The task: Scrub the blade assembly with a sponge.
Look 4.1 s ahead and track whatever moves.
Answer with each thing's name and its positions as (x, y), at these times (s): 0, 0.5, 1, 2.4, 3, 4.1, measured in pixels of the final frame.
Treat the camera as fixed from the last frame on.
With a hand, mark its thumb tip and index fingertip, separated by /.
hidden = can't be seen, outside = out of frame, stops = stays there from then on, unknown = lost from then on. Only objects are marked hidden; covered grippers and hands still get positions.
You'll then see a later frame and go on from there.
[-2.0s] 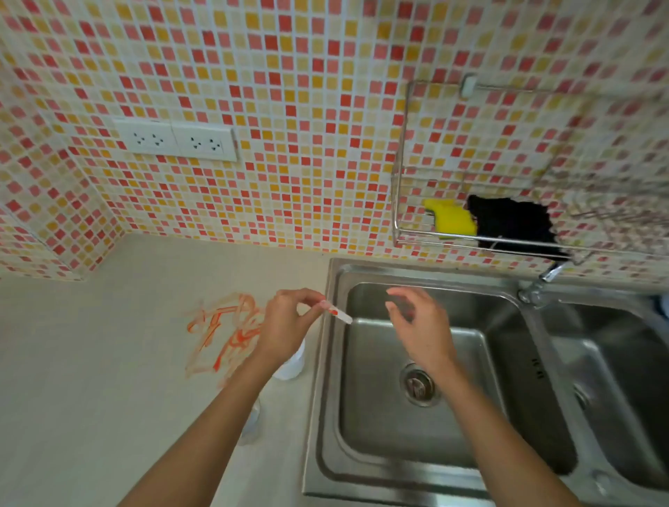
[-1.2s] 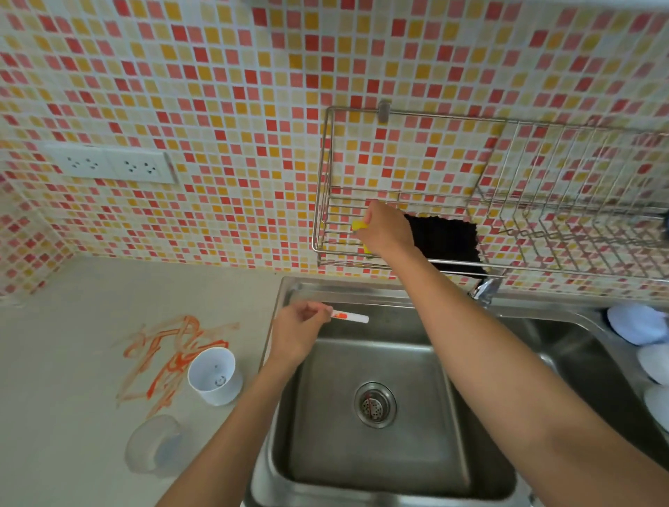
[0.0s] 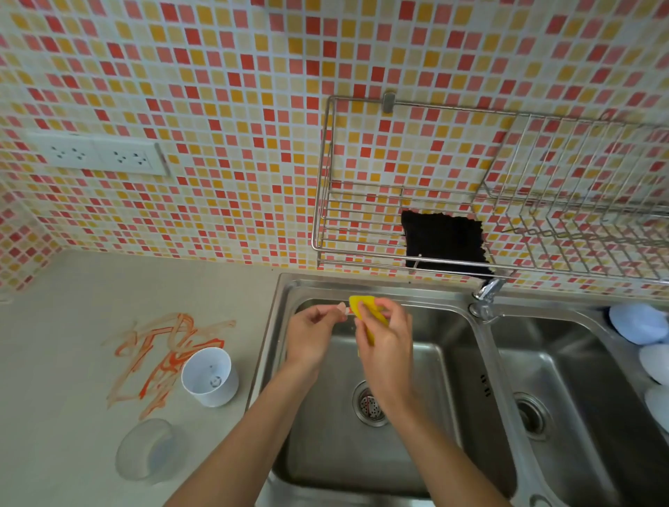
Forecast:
white stick-shaped blade assembly: (347, 310) (350, 312) (360, 314) (368, 318) (356, 311) (361, 312)
yellow and green sponge: (366, 310) (367, 316) (374, 316) (380, 315) (368, 318) (376, 321)
left hand: (343, 307)/(346, 311) (343, 310)/(344, 313) (353, 312)/(354, 313) (370, 323)/(365, 314) (363, 314)/(367, 304) (361, 305)/(363, 325)
right hand: (357, 323)/(360, 301) (360, 326)/(362, 304) (368, 324)/(368, 302) (382, 323)/(377, 311) (370, 326)/(368, 305) (373, 338)/(373, 312)

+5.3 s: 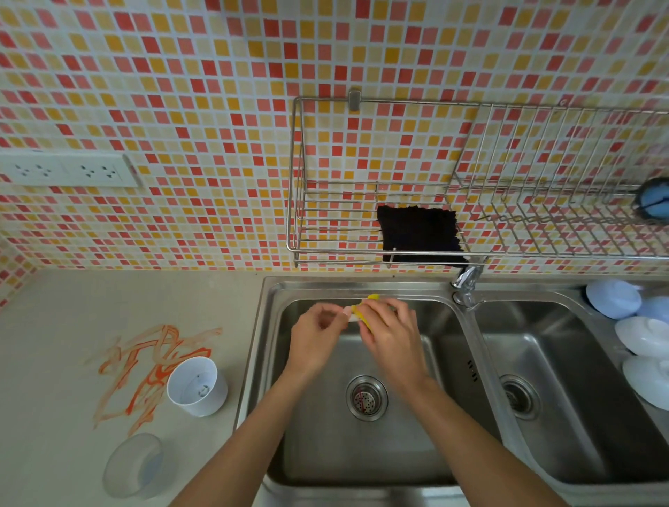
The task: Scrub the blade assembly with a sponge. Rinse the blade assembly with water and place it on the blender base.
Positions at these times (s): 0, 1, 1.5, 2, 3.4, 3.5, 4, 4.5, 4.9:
white stick-shaped blade assembly: (350, 310) (359, 316) (386, 333) (407, 328) (362, 311) (359, 304) (372, 302) (443, 295) (455, 300)
yellow and green sponge: (364, 309) (383, 315) (399, 325) (426, 320) (402, 273) (394, 223) (433, 287) (490, 321) (478, 313)
left hand: (350, 309)/(348, 315) (350, 307)/(355, 321) (387, 339)/(385, 326) (397, 329)/(399, 331) (342, 306)/(345, 313) (341, 297)/(343, 306) (357, 302)/(356, 299) (428, 292)/(425, 290) (443, 305)/(437, 294)
right hand: (363, 323)/(360, 307) (378, 338)/(376, 307) (399, 340)/(394, 320) (422, 342)/(419, 314) (395, 273)/(401, 249) (387, 225)/(393, 202) (421, 294)/(424, 282) (486, 322)/(499, 297) (475, 312)/(481, 290)

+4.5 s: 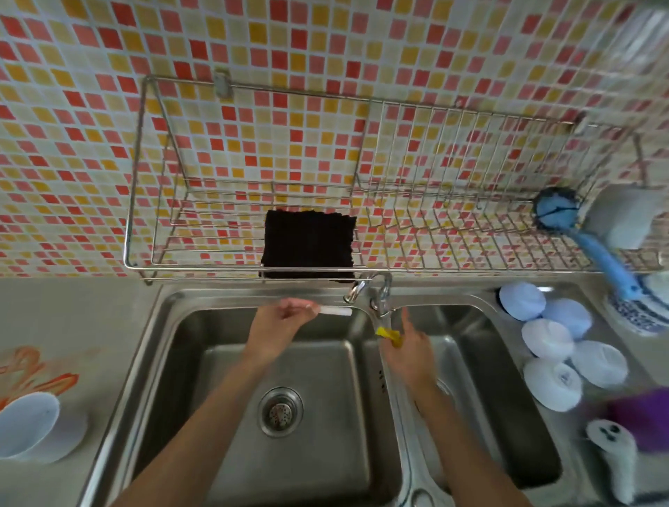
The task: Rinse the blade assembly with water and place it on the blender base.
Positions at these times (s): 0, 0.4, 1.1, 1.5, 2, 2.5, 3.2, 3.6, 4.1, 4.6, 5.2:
white stick-shaped blade assembly: (333, 310) (350, 314) (364, 314) (360, 310) (357, 313) (277, 326) (292, 327) (308, 326) (350, 319) (291, 362) (262, 391)
yellow and green sponge: (389, 335) (380, 324) (377, 330) (374, 332) (386, 340) (337, 331) (345, 330) (345, 327) (383, 311) (331, 366) (318, 377)
left hand: (317, 308)/(316, 305) (336, 320)/(333, 308) (355, 317)/(353, 308) (348, 312)/(346, 302) (342, 315)/(342, 304) (262, 330)/(259, 319) (276, 330)/(272, 320) (293, 326)/(289, 317) (340, 318)/(340, 306) (290, 353)/(290, 356) (259, 388)/(256, 394)
right hand: (384, 336)/(400, 308) (378, 323)/(387, 299) (374, 331)/(382, 303) (369, 335)/(377, 305) (395, 330)/(391, 309) (333, 316)/(330, 303) (346, 311)/(339, 315) (351, 308)/(342, 322) (377, 311)/(379, 301) (335, 370)/(330, 368) (314, 382)/(318, 370)

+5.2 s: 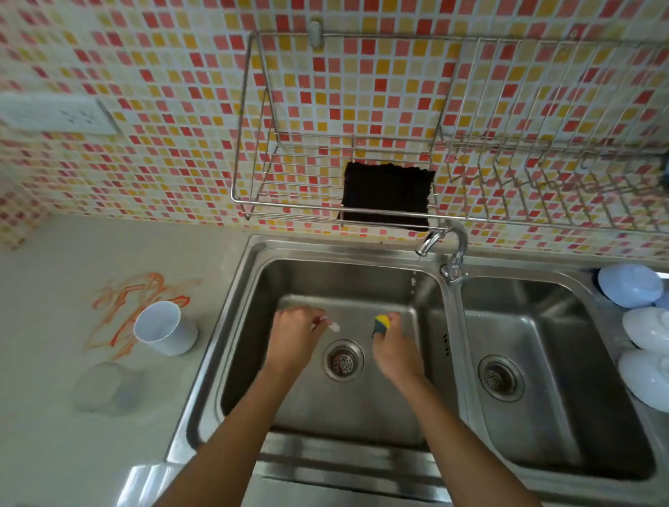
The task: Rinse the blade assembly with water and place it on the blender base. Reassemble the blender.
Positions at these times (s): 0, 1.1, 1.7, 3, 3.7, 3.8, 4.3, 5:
white stick-shaped blade assembly: (331, 325) (150, 293) (105, 324) (125, 327) (72, 339) (72, 339) (72, 339) (85, 342)
yellow and green sponge: (382, 325) (309, 188) (314, 189) stops
white blender base: (165, 328) (165, 328) (152, 327) (161, 327) (155, 327) (153, 331) (149, 346) (145, 343)
clear plastic blender cup: (102, 388) (102, 388) (102, 388) (102, 388) (102, 388) (102, 388) (82, 394) (83, 336)
left hand: (329, 321)/(326, 326) (172, 284)/(176, 279) (130, 316)/(134, 311) (153, 312)/(162, 308) (60, 408)/(53, 397) (97, 429)/(73, 395) (96, 417)/(68, 387) (87, 363)/(76, 313)
right hand: (378, 327)/(382, 318) (304, 165)/(324, 149) (138, 359)/(165, 311) (144, 351)/(171, 313) (136, 359)/(175, 315) (136, 362)/(173, 320) (138, 379)/(168, 334) (139, 370)/(169, 328)

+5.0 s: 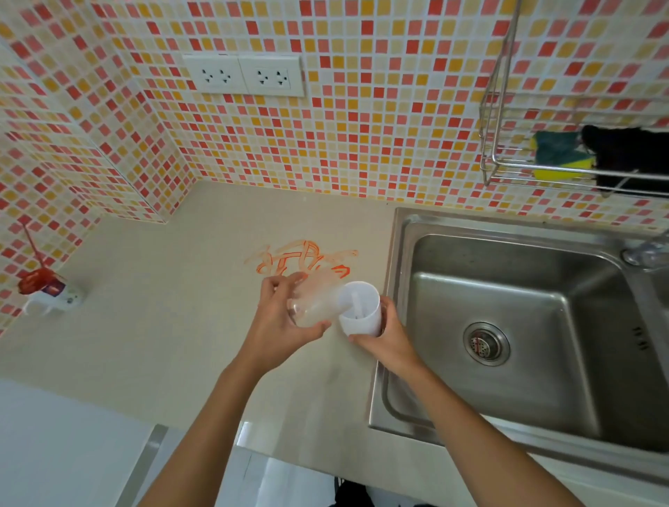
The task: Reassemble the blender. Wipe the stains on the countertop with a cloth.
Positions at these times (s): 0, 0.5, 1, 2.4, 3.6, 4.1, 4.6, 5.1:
white blender base: (360, 309) (381, 306) (365, 301) (345, 310) (345, 304) stops
clear plastic blender cup: (317, 297) (317, 320) (324, 323) (340, 335) hidden hidden hidden hidden
black cloth: (629, 159) (629, 159) (629, 159) (629, 159) (584, 162) (551, 150) (546, 181) (430, 329)
left hand: (328, 324)/(306, 274) (332, 340)/(311, 293) (336, 346)/(317, 299) (351, 338)/(332, 303) (616, 189)/(590, 134) (616, 191)/(584, 136) (586, 203)/(556, 134) (377, 339)/(326, 304)
right hand: (348, 336)/(370, 297) (396, 302)/(393, 292) (370, 300)/(380, 275) (338, 343)/(352, 294) (629, 162)/(642, 143) (633, 149)/(638, 157) outside/(633, 146) (452, 312)/(430, 313)

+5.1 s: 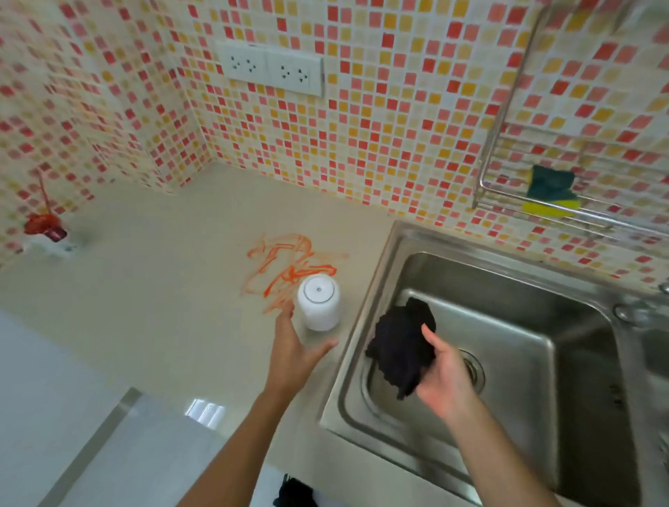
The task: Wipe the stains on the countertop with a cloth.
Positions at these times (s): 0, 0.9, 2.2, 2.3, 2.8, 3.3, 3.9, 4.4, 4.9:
white blender base: (318, 300) (257, 264) (196, 197) (197, 192) (202, 187) (209, 187) (192, 195) (181, 192) (205, 196)
black cloth: (402, 345) (327, 334) (280, 286) (262, 271) (277, 254) (315, 276) (276, 268) (229, 313) (254, 311)
left hand: (340, 339)/(299, 297) (284, 290)/(254, 256) (219, 217)/(193, 190) (220, 212)/(192, 185) (224, 208)/(199, 181) (231, 209)/(210, 184) (213, 216)/(191, 190) (205, 213)/(180, 185) (228, 216)/(204, 188)
right hand: (417, 328)/(397, 325) (300, 337)/(306, 324) (249, 285)/(262, 266) (231, 268)/(239, 250) (252, 251)/(259, 235) (288, 271)/(299, 253) (246, 261)/(256, 244) (190, 312)/(201, 289) (221, 306)/(235, 283)

